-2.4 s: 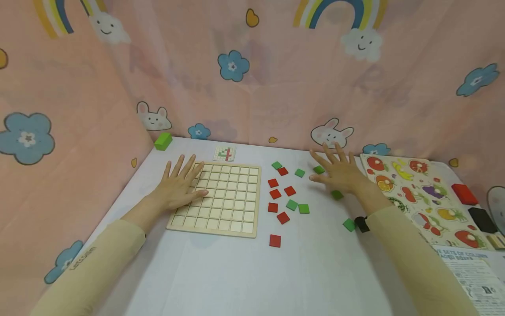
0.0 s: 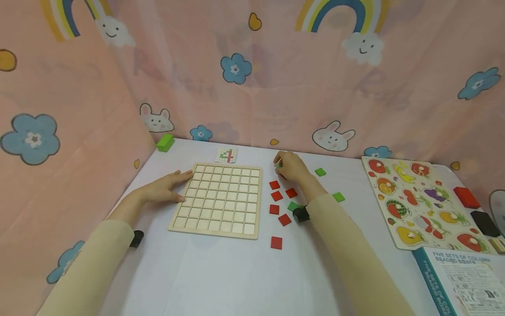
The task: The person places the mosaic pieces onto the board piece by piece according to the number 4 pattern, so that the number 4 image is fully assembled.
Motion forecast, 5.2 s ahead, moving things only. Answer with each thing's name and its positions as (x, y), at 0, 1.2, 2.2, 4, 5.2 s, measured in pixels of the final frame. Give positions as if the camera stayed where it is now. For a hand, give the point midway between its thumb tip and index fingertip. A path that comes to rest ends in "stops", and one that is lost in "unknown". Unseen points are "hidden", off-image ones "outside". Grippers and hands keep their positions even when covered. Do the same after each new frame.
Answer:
green square tile: (279, 165) (236, 172) stops
green square tile: (301, 175) (301, 175) (301, 175) (225, 178) (226, 178)
right hand: (277, 167) (237, 171) (304, 175) (227, 175) (322, 173)

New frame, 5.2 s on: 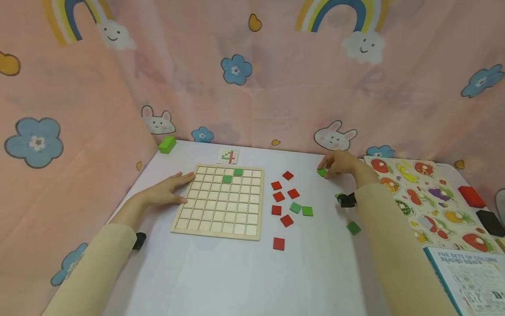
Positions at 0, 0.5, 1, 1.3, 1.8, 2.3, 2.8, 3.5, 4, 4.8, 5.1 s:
lime green square tile: (322, 172) (306, 167) (241, 167) (219, 179) (215, 187) stops
lime green square tile: (339, 197) (339, 197) (339, 197) (339, 197) (339, 197) (339, 197) (339, 197) (333, 190) (251, 174) (203, 192) (202, 194)
right hand: (324, 173) (307, 166) (243, 167) (220, 176) (216, 183) (256, 171) (328, 188) (333, 190) (251, 174) (203, 189) (204, 191)

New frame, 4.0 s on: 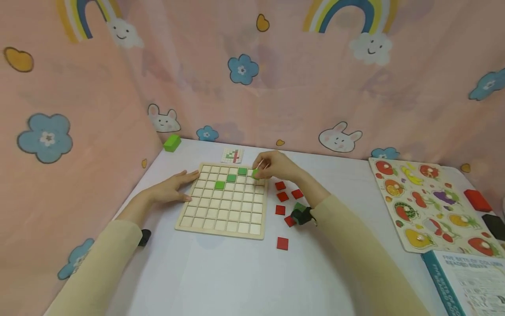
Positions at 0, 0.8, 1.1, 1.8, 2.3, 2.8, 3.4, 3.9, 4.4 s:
lime green square tile: (256, 174) (207, 190) stops
green square tile: (299, 207) (299, 207) (299, 207) (299, 207) (299, 208) (277, 193) (213, 191) (203, 203) (204, 202)
right hand: (256, 173) (208, 188) (209, 190) (294, 195) (299, 209) (277, 193) (214, 190) (204, 200) (238, 184)

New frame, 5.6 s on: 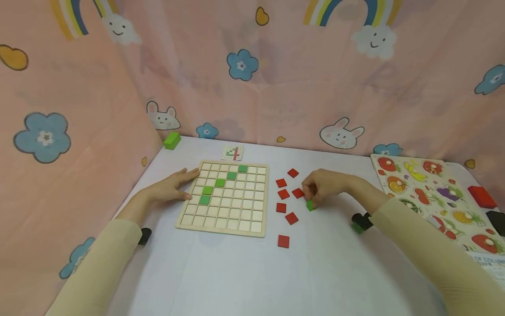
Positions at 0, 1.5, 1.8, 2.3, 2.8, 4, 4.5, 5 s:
lime green square tile: (311, 205) (215, 201) stops
green square tile: (358, 228) (358, 228) (358, 228) (358, 228) (358, 228) (262, 193) (226, 197) (225, 202)
right hand: (311, 204) (215, 200) (225, 191) (310, 196) (361, 226) (263, 193) (227, 195) (227, 200)

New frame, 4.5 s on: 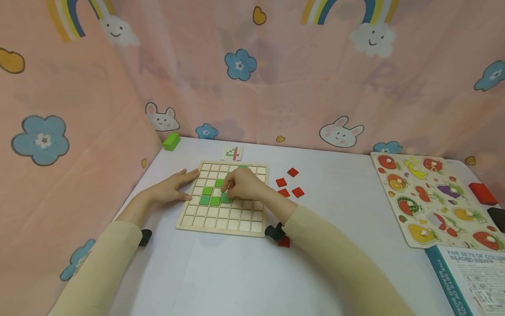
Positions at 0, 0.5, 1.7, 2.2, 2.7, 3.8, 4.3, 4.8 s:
red square tile: (293, 172) (293, 172) (293, 172) (278, 164) (243, 173) stops
right hand: (227, 195) (226, 200) (295, 173) (280, 164) (245, 171) (263, 170) (251, 178) (256, 176)

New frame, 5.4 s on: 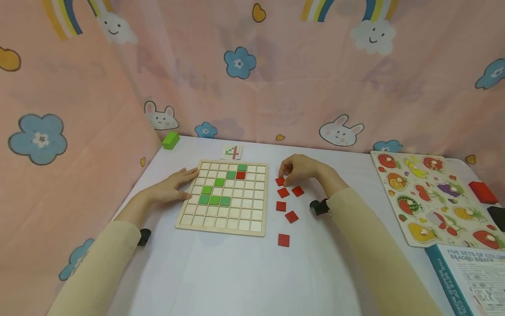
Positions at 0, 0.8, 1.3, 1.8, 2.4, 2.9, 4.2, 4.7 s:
red square tile: (280, 181) (246, 177) (239, 184) stops
red square tile: (283, 192) (283, 192) (283, 192) (283, 192) (283, 192) (282, 188) (238, 192) (237, 192)
right hand: (284, 182) (248, 175) (240, 181) (260, 178) (284, 192) (283, 186) (243, 188) (286, 184)

